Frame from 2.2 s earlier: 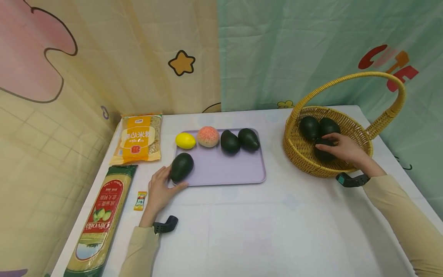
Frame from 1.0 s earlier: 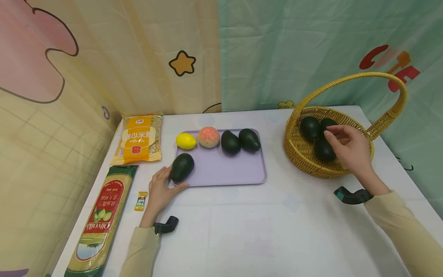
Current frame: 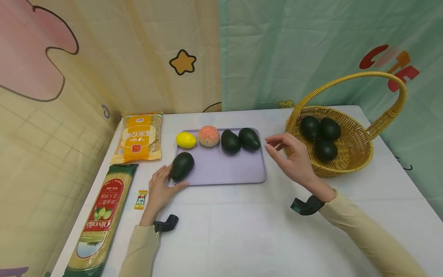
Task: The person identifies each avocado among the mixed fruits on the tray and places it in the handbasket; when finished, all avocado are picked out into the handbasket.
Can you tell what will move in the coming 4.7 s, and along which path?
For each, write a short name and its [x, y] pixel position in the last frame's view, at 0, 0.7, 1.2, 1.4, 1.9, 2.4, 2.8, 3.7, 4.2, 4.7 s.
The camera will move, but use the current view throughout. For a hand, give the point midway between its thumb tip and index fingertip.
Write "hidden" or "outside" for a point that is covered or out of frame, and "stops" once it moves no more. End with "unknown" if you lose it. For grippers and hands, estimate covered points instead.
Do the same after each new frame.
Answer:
right hand: [266, 146] [213, 153] [190, 156] [186, 156] [178, 156] stops

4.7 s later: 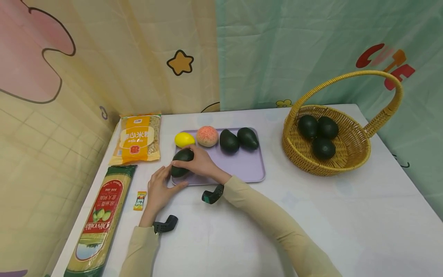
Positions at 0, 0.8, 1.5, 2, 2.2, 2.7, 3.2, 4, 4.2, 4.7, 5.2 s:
dark green avocado: [182, 162] [196, 151] [231, 136] [275, 126] [298, 125] [331, 124] [326, 122] [305, 128] [303, 128] [300, 130] [300, 130]
right hand: [176, 157] [190, 144] [228, 127] [277, 115] [303, 116] [336, 115] [324, 118] [302, 125] [298, 127] [294, 130] [293, 129]

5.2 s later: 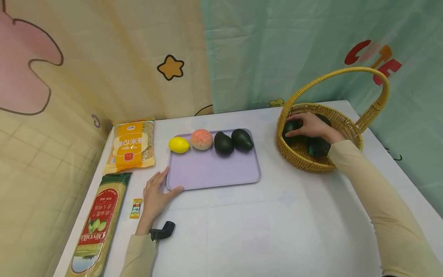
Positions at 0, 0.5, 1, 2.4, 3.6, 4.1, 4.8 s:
right hand: [286, 128] [287, 127] [292, 121] [254, 132] [234, 139] [236, 138] [239, 137]

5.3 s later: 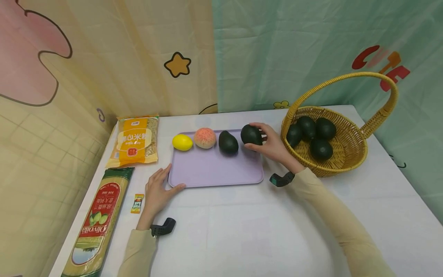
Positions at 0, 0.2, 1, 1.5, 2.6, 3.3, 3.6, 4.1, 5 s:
dark green avocado: [251, 136] [251, 135] [267, 131] [300, 131] [346, 132] [344, 137] [344, 140] [339, 150] [339, 150]
right hand: [246, 134] [247, 133] [265, 130] [298, 126] [347, 126] [344, 130] [345, 132] [339, 138] [341, 136]

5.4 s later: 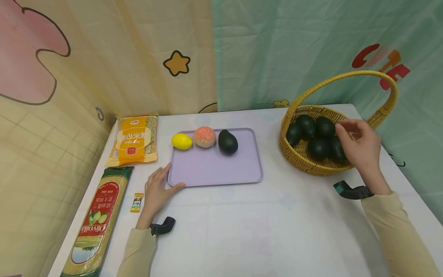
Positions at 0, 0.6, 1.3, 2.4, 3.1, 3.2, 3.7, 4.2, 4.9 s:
dark green avocado: [228, 142] [228, 142] [228, 142] [228, 142] [228, 143] [228, 143] [236, 151] [254, 155] [307, 142]
right hand: [340, 124] [306, 123] [243, 128] [221, 141] [222, 142] [223, 143] [230, 151] [249, 154] [303, 138]

